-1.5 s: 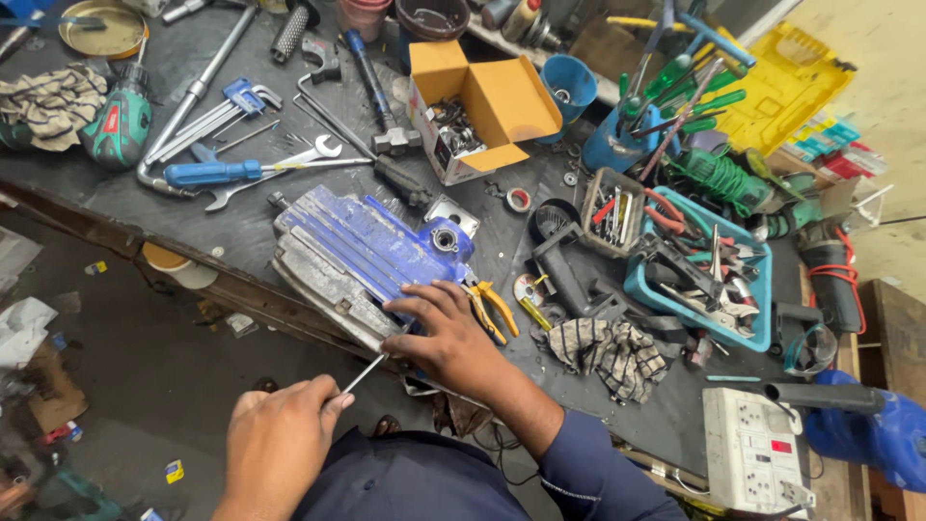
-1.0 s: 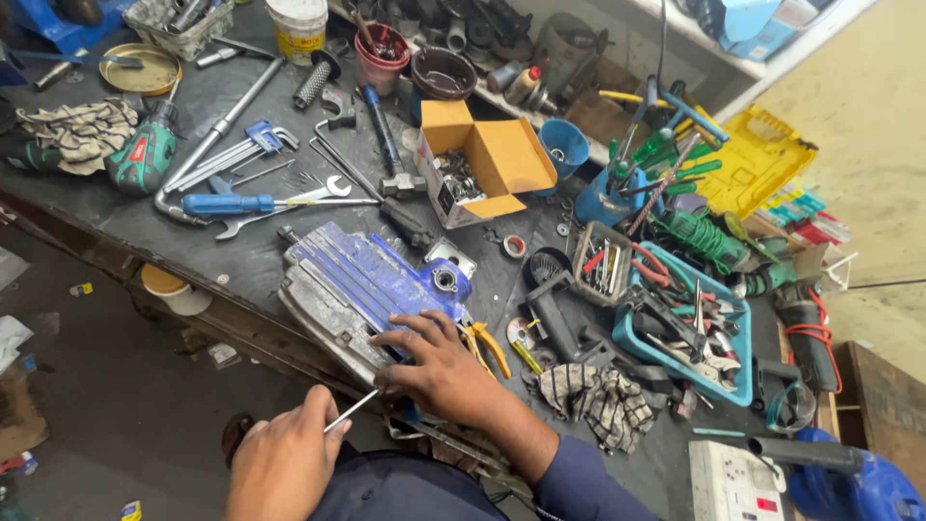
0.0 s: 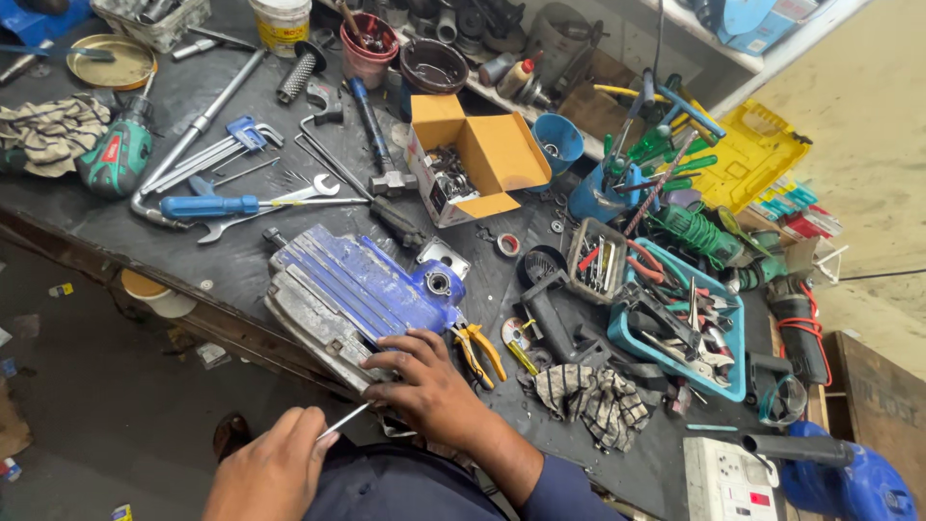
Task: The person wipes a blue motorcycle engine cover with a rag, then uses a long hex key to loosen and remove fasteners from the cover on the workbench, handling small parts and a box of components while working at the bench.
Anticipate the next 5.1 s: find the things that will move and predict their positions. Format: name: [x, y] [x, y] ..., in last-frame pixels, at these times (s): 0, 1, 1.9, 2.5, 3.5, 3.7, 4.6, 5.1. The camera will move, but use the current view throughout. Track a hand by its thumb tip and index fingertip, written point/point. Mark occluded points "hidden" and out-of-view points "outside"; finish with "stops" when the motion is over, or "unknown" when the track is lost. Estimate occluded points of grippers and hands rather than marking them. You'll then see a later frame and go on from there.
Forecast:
long silver hex key: [344, 420] [266, 450] [301, 351] [311, 355] [292, 353] [289, 352] [288, 349] [299, 353]
left hand: [331, 443]/[315, 429] [257, 460]/[264, 447] [300, 343]/[297, 339] [313, 361]/[315, 346] [306, 363]/[277, 360] [307, 368]/[287, 360] [267, 341]/[269, 311] [286, 364]/[266, 324]
right hand: [386, 406]/[368, 396] [376, 347]/[378, 299] [319, 365]/[359, 307] [320, 368]/[357, 309] [328, 359]/[352, 273] [323, 365]/[352, 274] [338, 370]/[341, 281] [353, 336]/[335, 282]

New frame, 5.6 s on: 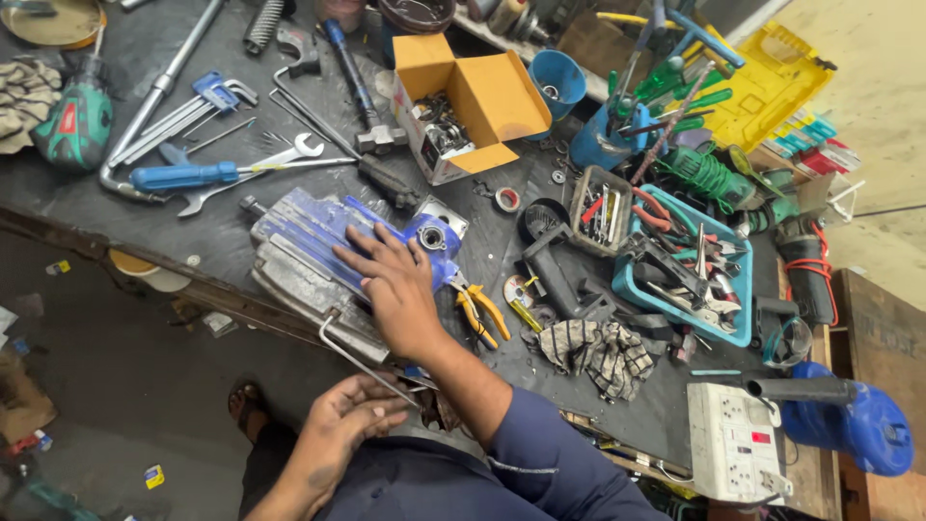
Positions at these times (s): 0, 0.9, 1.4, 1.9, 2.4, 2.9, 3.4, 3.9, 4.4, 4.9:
long silver hex key: [362, 368] [314, 320] [371, 351] [347, 349] [321, 325] [300, 324] [315, 328] [319, 331] [334, 345] [349, 349]
left hand: [376, 404]/[386, 381] [314, 358]/[288, 307] [361, 387]/[371, 358] [352, 399]/[373, 355] [336, 367]/[336, 349] [278, 338]/[270, 301] [301, 353]/[288, 314] [334, 380]/[331, 341] [360, 403]/[353, 368] [349, 398]/[360, 353]
right hand: [369, 285]/[337, 249] [348, 272]/[347, 230] [356, 259]/[351, 227] [346, 266]/[342, 222] [345, 274]/[336, 223] stops

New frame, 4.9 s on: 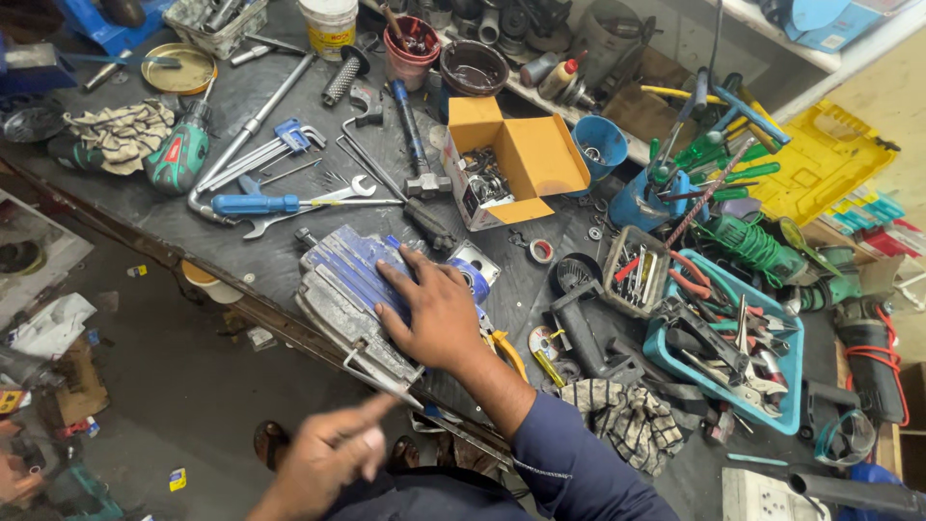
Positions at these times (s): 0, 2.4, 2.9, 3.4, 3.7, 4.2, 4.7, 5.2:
long silver hex key: [376, 381] [320, 345] [388, 398] [334, 353] [324, 340] [342, 413] [291, 432] [325, 454]
left hand: [369, 428]/[385, 386] [319, 385]/[300, 334] [383, 422]/[393, 391] [343, 387]/[310, 337] [339, 376]/[313, 343] [329, 408]/[327, 400] outside outside

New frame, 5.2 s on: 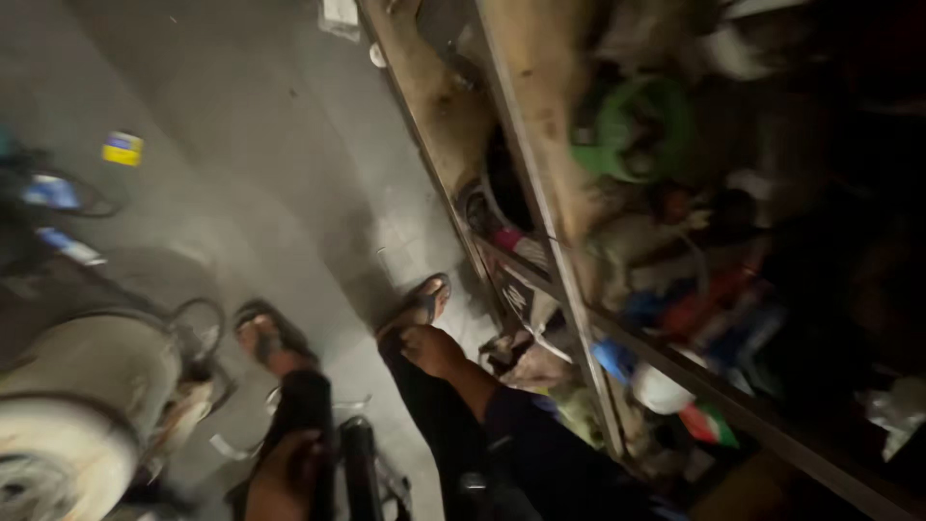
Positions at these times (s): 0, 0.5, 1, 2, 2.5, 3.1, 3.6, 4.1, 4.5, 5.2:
long silver hex key: [432, 310] [370, 265] [372, 369] outside outside outside outside outside outside outside
left hand: [320, 439]/[314, 423] [242, 497]/[240, 481] [349, 389]/[387, 379] outside outside unknown
right hand: [389, 349]/[392, 332] [365, 261]/[363, 248] [372, 373]/[380, 350] outside outside outside outside outside outside outside

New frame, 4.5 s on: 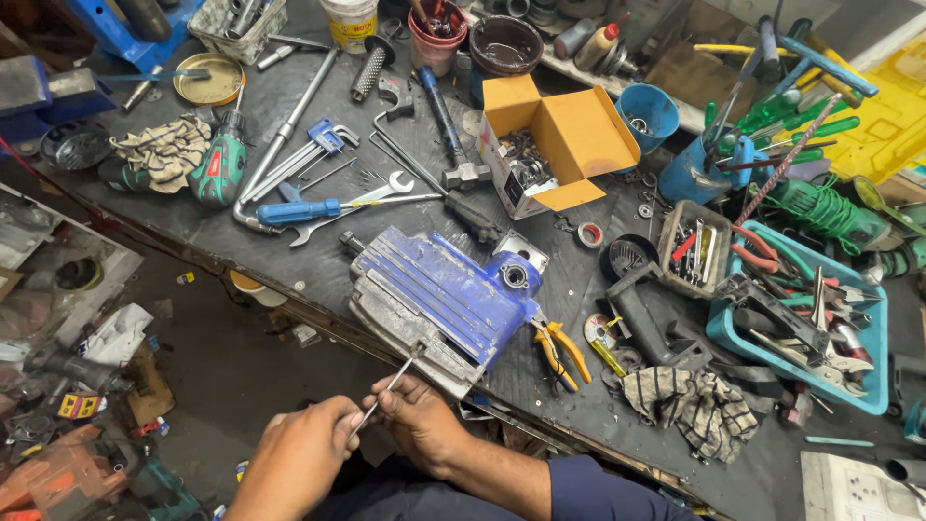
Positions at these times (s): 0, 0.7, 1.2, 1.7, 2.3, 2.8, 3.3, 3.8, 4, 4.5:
long silver hex key: [382, 394] [398, 374] [398, 420] [398, 466] [439, 442] [458, 446] [449, 428] [415, 414] [402, 408] [375, 397]
small dark bolt: [418, 349] [416, 352] [416, 352] [415, 354] [394, 433] [398, 440] [397, 433] [558, 226] [552, 153] hidden
left hand: [358, 423]/[353, 422] [410, 373]/[389, 361] [407, 373]/[395, 369] [410, 370]/[397, 359] [370, 439]/[363, 422] [379, 451]/[369, 425] [379, 435]/[374, 417] [367, 441]/[370, 422] [370, 436]/[372, 417] [379, 435]/[377, 424]
right hand: [386, 396]/[378, 389] [383, 392]/[379, 392] [376, 419]/[369, 412] [384, 414]/[379, 420] [405, 441]/[392, 429] [399, 452]/[395, 434] [409, 444]/[394, 434] [552, 239]/[568, 233] [547, 186]/[560, 160] [374, 387]/[364, 375]

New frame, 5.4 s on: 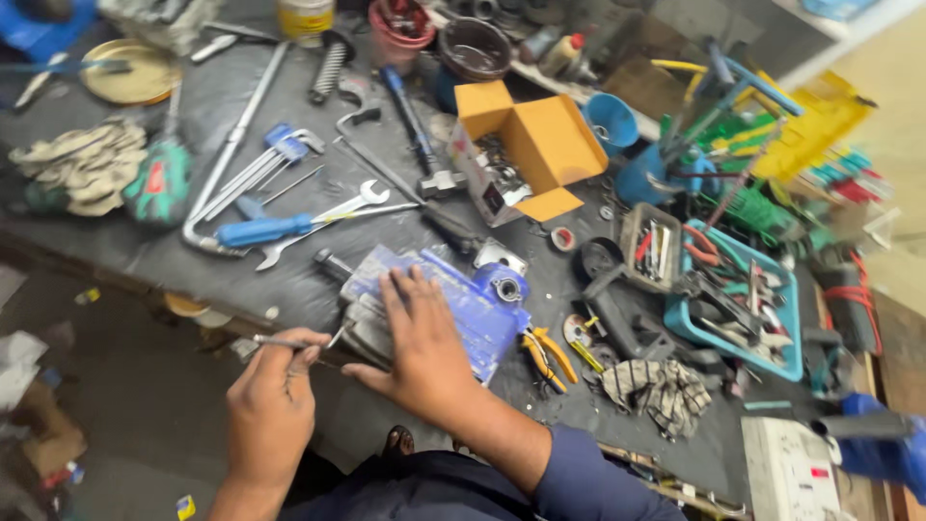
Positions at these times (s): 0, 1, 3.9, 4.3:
long silver hex key: [294, 343] [301, 337] [389, 361] [335, 341]
left hand: [310, 349]/[316, 337] [328, 350]/[328, 335] [434, 424]/[432, 373] [329, 382]/[310, 346]

